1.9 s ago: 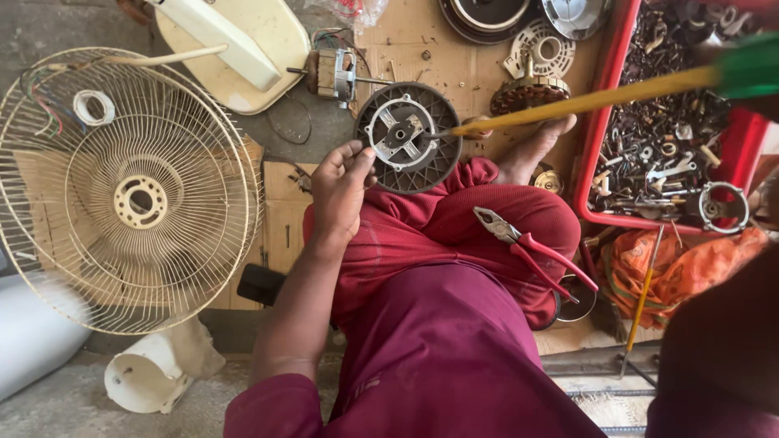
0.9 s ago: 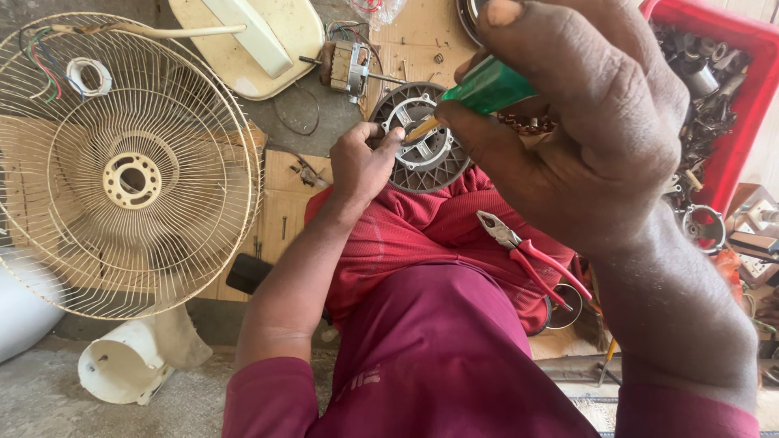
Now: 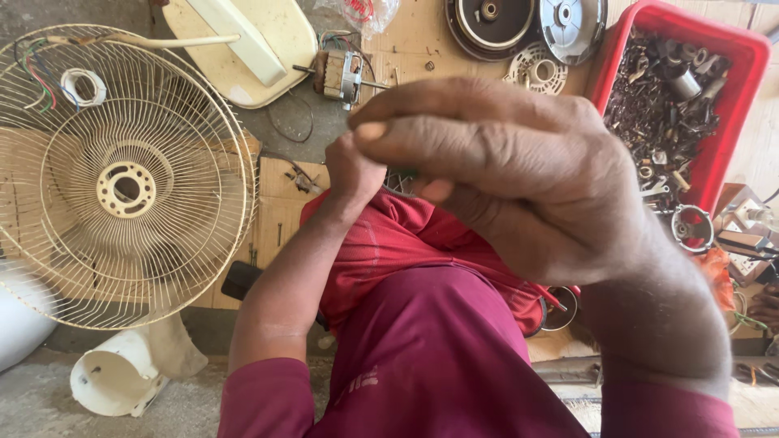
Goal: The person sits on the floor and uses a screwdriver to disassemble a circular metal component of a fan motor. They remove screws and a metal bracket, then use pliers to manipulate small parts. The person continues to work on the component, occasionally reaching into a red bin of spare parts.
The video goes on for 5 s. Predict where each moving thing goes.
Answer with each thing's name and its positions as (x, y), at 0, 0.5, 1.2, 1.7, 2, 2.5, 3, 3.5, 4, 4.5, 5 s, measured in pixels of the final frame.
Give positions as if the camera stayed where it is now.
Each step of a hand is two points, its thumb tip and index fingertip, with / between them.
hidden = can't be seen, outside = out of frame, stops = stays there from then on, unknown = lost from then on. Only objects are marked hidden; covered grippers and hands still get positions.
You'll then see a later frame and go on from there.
long green-handled screwdriver: (430, 110) (428, 103) (436, 91) (460, 85) (463, 72) (466, 77) (472, 84) (476, 93) (661, 129) (399, 244) (428, 249)
small metal bushing: hidden hidden hidden hidden hidden hidden (356, 120) (354, 128) (326, 117) (361, 176) (385, 185)
left hand: (388, 133)/(379, 137) (393, 128)/(384, 142) (395, 125)/(385, 142) (396, 124)/(388, 140) (343, 116)/(355, 121) (349, 130)/(347, 116) (343, 119)/(344, 117) (344, 125)/(342, 125) (313, 123)/(311, 110) (352, 174)/(356, 162) (374, 182)/(380, 171)
right hand: (409, 188)/(378, 138) (397, 133)/(419, 103) (406, 140)/(410, 106) (416, 130)/(422, 100) (432, 117)/(431, 82) (435, 116)/(433, 88) (436, 115)/(439, 100) (433, 120)/(440, 102) (656, 158)/(617, 139) (413, 252)/(405, 242) (481, 223)/(478, 206)

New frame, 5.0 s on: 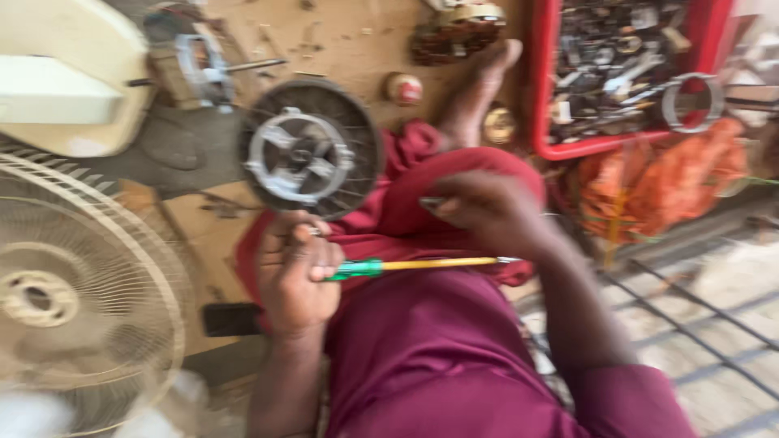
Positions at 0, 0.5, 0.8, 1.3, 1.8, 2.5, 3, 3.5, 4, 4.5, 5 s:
long green-handled screwdriver: (396, 264) (374, 272) (418, 287) (520, 271) (499, 326) stops
small yellow screwdriver: hidden hidden hidden (526, 218) (493, 217) (435, 246) (416, 238) (403, 231) (413, 233) (440, 216) (429, 234)
small metal bushing: (314, 230) (355, 227) (379, 225) (416, 223) (396, 214) (374, 224) (361, 202) (351, 201) (363, 207) stops
left hand: (300, 233)/(301, 216) (206, 284)/(184, 239) (226, 283)/(228, 236) (401, 222)/(406, 208) (383, 223)/(379, 208) (359, 224)/(359, 213) (352, 206)/(343, 199) (339, 206)/(330, 198) (351, 209)/(342, 203) stops
right hand: (444, 213)/(436, 191) (593, 142)/(585, 134) (522, 208)/(520, 202) (532, 235)/(526, 220) (509, 240)/(502, 215) (449, 263)/(439, 238) (424, 256)/(422, 236) (420, 241)/(404, 225) (432, 241)/(416, 230) (458, 210)/(437, 206) (442, 252)/(429, 227)

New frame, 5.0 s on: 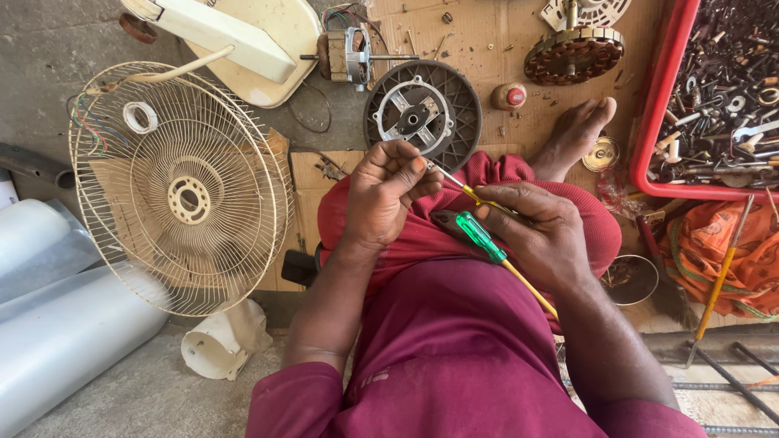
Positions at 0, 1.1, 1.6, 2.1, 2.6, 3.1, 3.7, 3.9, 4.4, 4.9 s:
small yellow screwdriver: (475, 197) (477, 200) (477, 199) (503, 174) (497, 198) (486, 202) (483, 202) (482, 200) (507, 185) (503, 187)
small metal bushing: (430, 164) (434, 180) (439, 166) (454, 169) (447, 166) (450, 169) (446, 169) (448, 165) (466, 177) hidden
left hand: (415, 161)/(413, 153) (422, 172)/(420, 164) (426, 165)/(424, 157) (442, 167)/(439, 161) (435, 164)/(433, 158) (437, 168)/(434, 160) (437, 168)/(430, 162) (437, 168)/(429, 162) (456, 174)/(448, 170) (460, 189)/(456, 180)
right hand: (482, 215)/(477, 191) (493, 208)/(481, 196) (497, 196)/(477, 202) (510, 182)/(501, 166) (496, 215)/(498, 192) (488, 220)/(489, 197) (485, 219)/(487, 196) (479, 219)/(487, 196) (509, 204)/(511, 182) (510, 211)/(512, 179)

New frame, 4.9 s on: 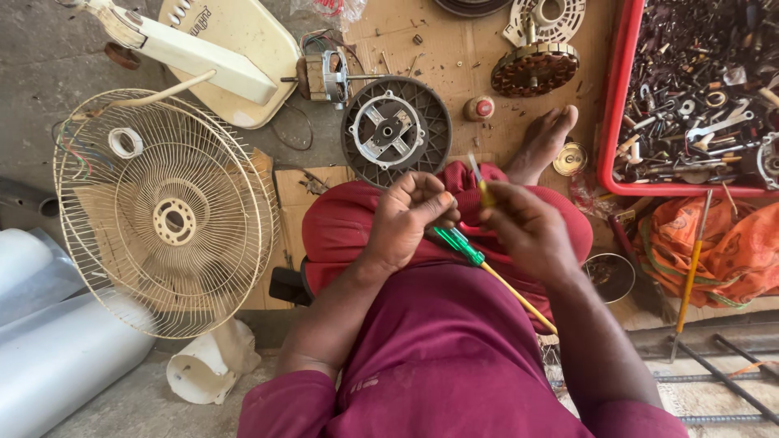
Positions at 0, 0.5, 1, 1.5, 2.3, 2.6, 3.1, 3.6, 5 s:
small yellow screwdriver: (484, 192) (486, 210) (518, 201) (498, 181) (484, 174) (481, 178) (485, 182) (481, 174) (489, 197)
round silver motor end cover: (387, 130) (387, 130) (389, 133) (413, 145) (441, 205) (438, 208) (437, 204) (441, 203) (446, 200)
left hand: (443, 195)/(439, 187) (444, 201)/(439, 193) (368, 139)/(352, 128) (390, 156)/(384, 148) (433, 197)/(432, 179) (430, 195)/(430, 181) (432, 201)/(426, 188) (436, 191)/(435, 177) (456, 218)/(459, 177)
right hand: (492, 214)/(493, 184) (457, 214)/(451, 204) (490, 203)/(489, 195) (469, 178)/(465, 172) (454, 186)/(449, 172) (451, 191)/(448, 176) (452, 202)/(452, 180) (447, 191)/(448, 179) (462, 193)/(456, 177)

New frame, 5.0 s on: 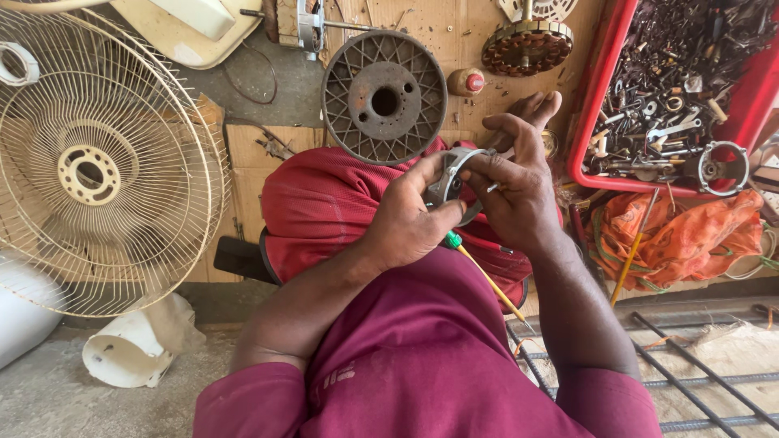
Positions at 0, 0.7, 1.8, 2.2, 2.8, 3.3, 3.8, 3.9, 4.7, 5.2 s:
small yellow screwdriver: (497, 185) (516, 193) (553, 209) (558, 207) (516, 176) (496, 146) (441, 140) (436, 136) (432, 126) (430, 122)
round silver motor end cover: (456, 185) (467, 185) (497, 198) (491, 195) (458, 193) (423, 171) (404, 140) stops
left hand: (461, 205)/(467, 160) (474, 220)/(460, 150) (509, 251)/(472, 166) (478, 228)/(465, 164) (446, 179)/(451, 162) (414, 148)/(419, 150) (394, 119)/(393, 121) (393, 118)/(395, 119) (394, 109)/(389, 117) (397, 109)/(388, 114)
right hand: (466, 177)/(465, 159) (479, 184)/(476, 169) (501, 194)/(503, 181) (505, 186)/(525, 185) (467, 176)/(495, 152) (477, 161)/(488, 123) (450, 146)/(444, 130) (448, 144)/(442, 130) (442, 120)/(458, 130) (435, 127)/(438, 128)

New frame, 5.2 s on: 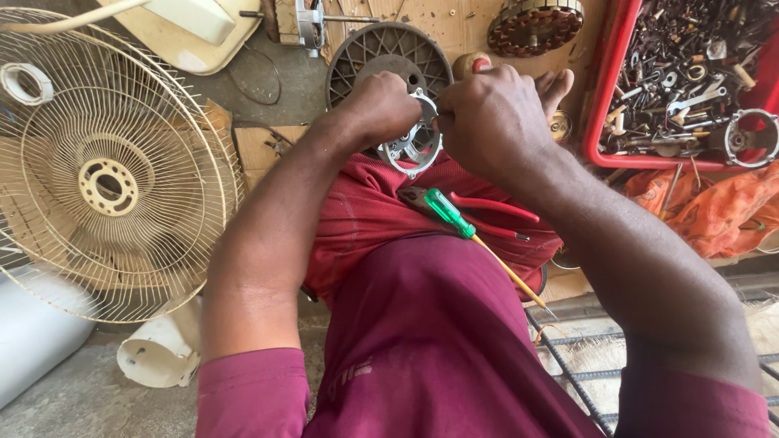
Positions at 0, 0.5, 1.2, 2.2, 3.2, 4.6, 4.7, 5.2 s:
small yellow screwdriver: (441, 117) (453, 118) (446, 115) (450, 123) hidden (425, 119) (431, 139) (418, 130)
round silver motor end cover: (409, 133) (411, 130) (411, 130) (415, 130) (406, 75) (405, 91) (401, 104) (400, 93)
left hand: (405, 105)/(396, 110) (403, 106)/(399, 108) (407, 106)/(402, 109) (420, 100)/(413, 101) (444, 48)/(405, 60) (418, 27)/(422, 61) (416, 47)/(421, 66) (417, 46)/(426, 66)
right hand: (446, 122)/(449, 122) (456, 126)/(447, 109) (446, 124)/(459, 123) (473, 138)/(469, 137) (420, 120)/(416, 112) (431, 118)/(425, 113) (428, 134)/(427, 124) (424, 118)/(420, 108)

